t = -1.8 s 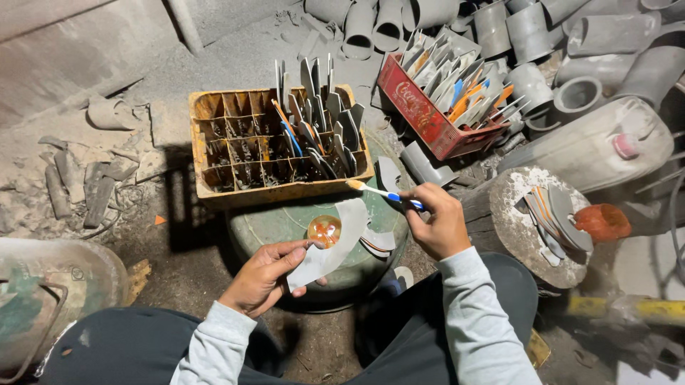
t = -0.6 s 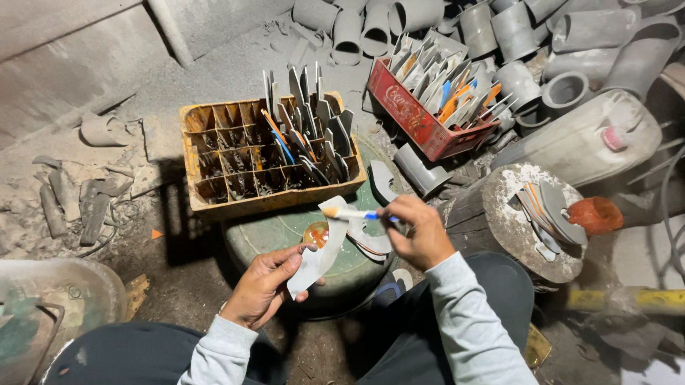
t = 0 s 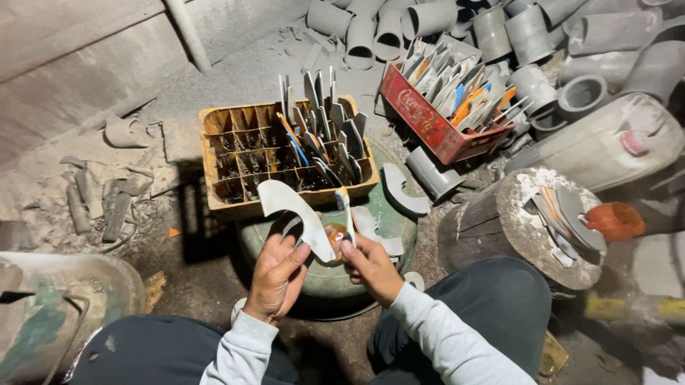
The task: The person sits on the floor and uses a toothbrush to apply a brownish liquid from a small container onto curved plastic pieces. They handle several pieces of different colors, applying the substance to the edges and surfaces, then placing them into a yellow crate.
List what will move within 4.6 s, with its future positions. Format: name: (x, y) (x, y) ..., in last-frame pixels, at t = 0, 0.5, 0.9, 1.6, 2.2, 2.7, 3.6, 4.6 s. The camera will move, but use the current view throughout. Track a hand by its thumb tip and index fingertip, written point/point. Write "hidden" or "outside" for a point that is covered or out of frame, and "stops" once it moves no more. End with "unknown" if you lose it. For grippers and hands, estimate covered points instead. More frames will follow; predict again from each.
blue and white toothbrush: (349, 222) (391, 207) (378, 203) (354, 236) (358, 228) (367, 216) (372, 224) (361, 228)
light gray curved plastic piece: (304, 212) (331, 268) (319, 234) (310, 224) (315, 232) (324, 236) (311, 232) (313, 231)
left hand: (307, 246)/(304, 212) (297, 252)/(341, 265) (300, 265)/(315, 252) (299, 255)/(302, 242) (301, 243)/(322, 237) (308, 250)/(331, 249) (294, 242)/(318, 240) (296, 242)/(317, 238)
right hand: (345, 244)/(333, 249) (387, 238)/(386, 240) (387, 215)/(383, 210) (369, 243)/(369, 238) (380, 235)/(375, 229) (380, 230)/(378, 223) (390, 231)/(388, 225) (382, 231)/(379, 223)

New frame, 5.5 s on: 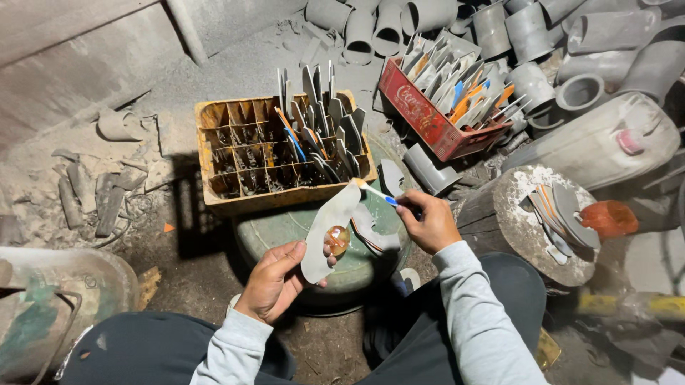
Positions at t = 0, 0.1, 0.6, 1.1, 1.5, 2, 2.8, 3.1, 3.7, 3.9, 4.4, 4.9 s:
blue and white toothbrush: (386, 198) (394, 186) (404, 183) (389, 185) (394, 174) (377, 132) (304, 93) (296, 107) (301, 90) (368, 134) (367, 224) (380, 243)
light gray curved plastic piece: (319, 230) (314, 228) (290, 214) (287, 97) (303, 110) (306, 122) (300, 114) (296, 120) (300, 128) (300, 128) (300, 128) hidden
white hook-shaped plastic piece: (366, 231) (366, 231) (366, 231) (366, 231) (366, 231) (366, 231) (366, 231) (366, 231) (366, 231) (366, 231) (359, 221) (363, 273)
left hand: (298, 243)/(323, 244) (296, 244)/(321, 242) (284, 245)/(302, 230) (294, 137)/(290, 127) (305, 144)/(290, 128) (310, 153)/(295, 141) (303, 150)/(293, 121) (272, 122)/(263, 97) (266, 133)/(258, 109) (265, 169)/(257, 141) (311, 254)/(304, 233) (334, 260)/(336, 259)
right hand: (399, 204)/(399, 197) (402, 204)/(400, 198) (413, 193)/(413, 188) (401, 196)/(399, 193) (409, 187)/(405, 182) (359, 155)/(366, 137) (303, 126)/(304, 111) (301, 136)/(300, 120) (299, 121)/(300, 95) (349, 155)/(349, 139) (372, 246)/(376, 230) (389, 269)/(378, 270)

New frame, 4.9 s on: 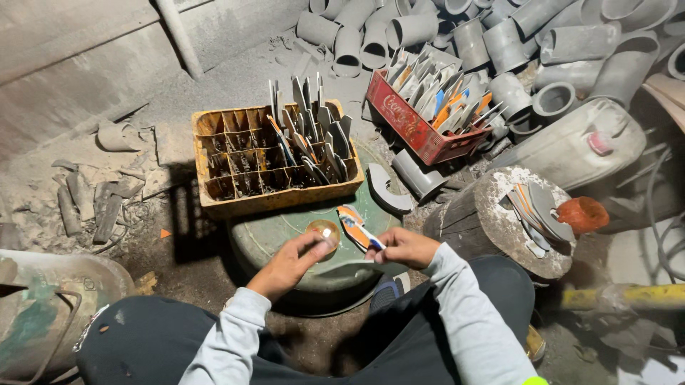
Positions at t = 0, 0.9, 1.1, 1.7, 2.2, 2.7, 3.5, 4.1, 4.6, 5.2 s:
blue and white toothbrush: (369, 235) (339, 233) (342, 238) (358, 259) (361, 206) (368, 200) (346, 215) (376, 202) (368, 203) (353, 211)
white hook-shaped plastic piece: (353, 263) (276, 204) (280, 203) (293, 212) (309, 210) (307, 206) (317, 209) (312, 204) (304, 199) (313, 206)
left hand: (325, 249)/(328, 250) (269, 223)/(278, 202) (274, 223)/(283, 204) (287, 225)/(302, 220) (297, 230)/(319, 231) (295, 224)/(319, 222) (305, 229)/(327, 230) (292, 225)/(316, 230) (290, 223)/(313, 222) (296, 227)/(319, 224)
right hand: (378, 259)/(368, 261) (352, 237)/(346, 227) (354, 239)/(349, 231) (369, 257)/(371, 257) (368, 221)/(368, 215) (377, 216)/(375, 208) (361, 222)/(359, 213) (385, 212)/(382, 204) (378, 216)/(378, 208) (369, 223)/(364, 211)

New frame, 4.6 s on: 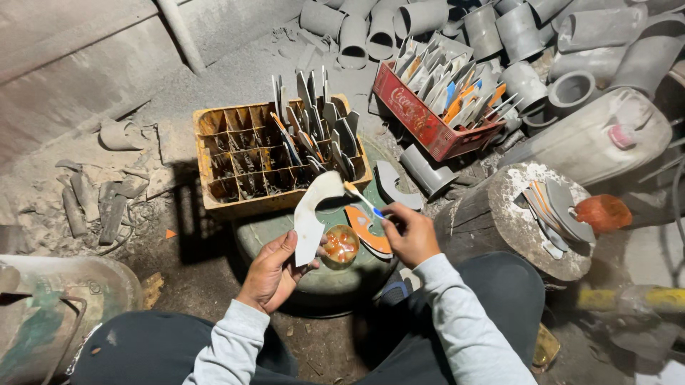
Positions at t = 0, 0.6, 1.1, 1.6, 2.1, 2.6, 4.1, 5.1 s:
blue and white toothbrush: (374, 209) (357, 219) (361, 214) (385, 200) (358, 211) (366, 208) (362, 241) (357, 234)
white hook-shaped plastic piece: (306, 207) (316, 214) (318, 219) (317, 212) (309, 207) (291, 212) (310, 238) (316, 239)
left hand: (291, 232)/(316, 231) (298, 236)/(322, 232) (299, 240)/(322, 245) (299, 239)/(323, 237) (294, 236)/(316, 229) (302, 246)/(307, 213) (288, 263)/(292, 239) (297, 266)/(299, 244)
right hand: (384, 223)/(383, 214) (375, 231)/(368, 219) (378, 232)/(369, 221) (393, 214)/(394, 209) (374, 226)/(371, 216) (369, 231)/(356, 224) (368, 249)/(366, 233) (375, 243)/(368, 231)

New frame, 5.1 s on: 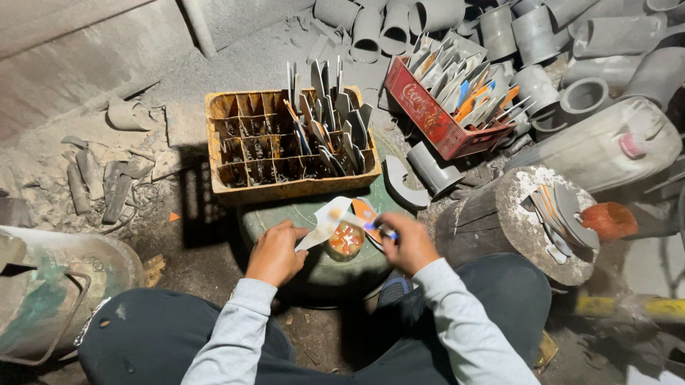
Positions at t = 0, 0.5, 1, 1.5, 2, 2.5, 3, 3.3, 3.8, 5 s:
blue and white toothbrush: (365, 224) (379, 216) (384, 221) (370, 232) (376, 232) (365, 214) (374, 204) (359, 226) (353, 232) (359, 228)
white hook-shaped plastic piece: (323, 227) (324, 228) (313, 214) (314, 221) (317, 224) (323, 228) (322, 223) stops
right hand: (383, 233)/(377, 221) (397, 223)/(391, 213) (397, 227)/(394, 217) (381, 239)/(381, 232) (393, 241)/(389, 234) (379, 235)/(373, 224) (393, 220)/(392, 211) (382, 237)/(377, 223) (378, 241)/(371, 229) (380, 243)/(374, 232)

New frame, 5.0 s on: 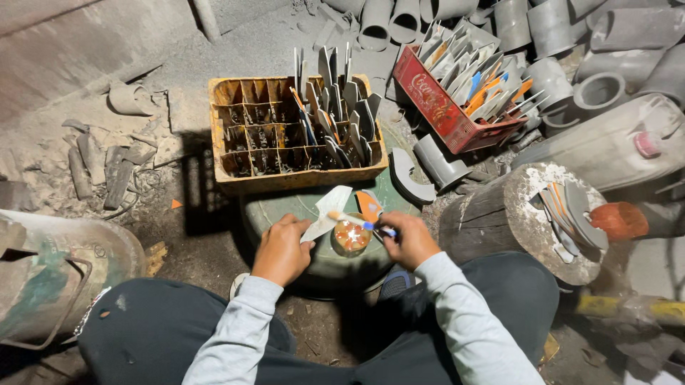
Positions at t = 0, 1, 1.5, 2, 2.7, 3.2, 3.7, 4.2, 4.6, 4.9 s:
blue and white toothbrush: (364, 224) (362, 223) (358, 233) (412, 169) (397, 167) (313, 112) (298, 135) (330, 132) (377, 217) (394, 216)
white hook-shaped plastic piece: (325, 216) (335, 215) (328, 213) (342, 213) (365, 215) (312, 143) (309, 148) (304, 156) stops
orange curved plastic piece: (369, 210) (369, 210) (369, 210) (369, 210) (369, 210) (369, 210) (369, 210) (369, 210) (369, 210) (376, 225)
left hand: (312, 243)/(310, 224) (317, 244)/(318, 222) (316, 240)/(311, 219) (332, 249)/(330, 222) (353, 266)/(330, 198) (311, 219)/(270, 172) (312, 229)/(291, 195) (313, 233)/(295, 205) (319, 240)/(301, 210) (321, 241)/(307, 216)
right hand: (385, 238)/(379, 227) (382, 236)/(379, 226) (385, 244)/(379, 231) (415, 197)/(405, 182) (377, 199)/(372, 189) (316, 146)/(313, 124) (315, 153)/(311, 128) (335, 157)/(337, 138) (381, 245)/(383, 225) (392, 244)/(394, 226)

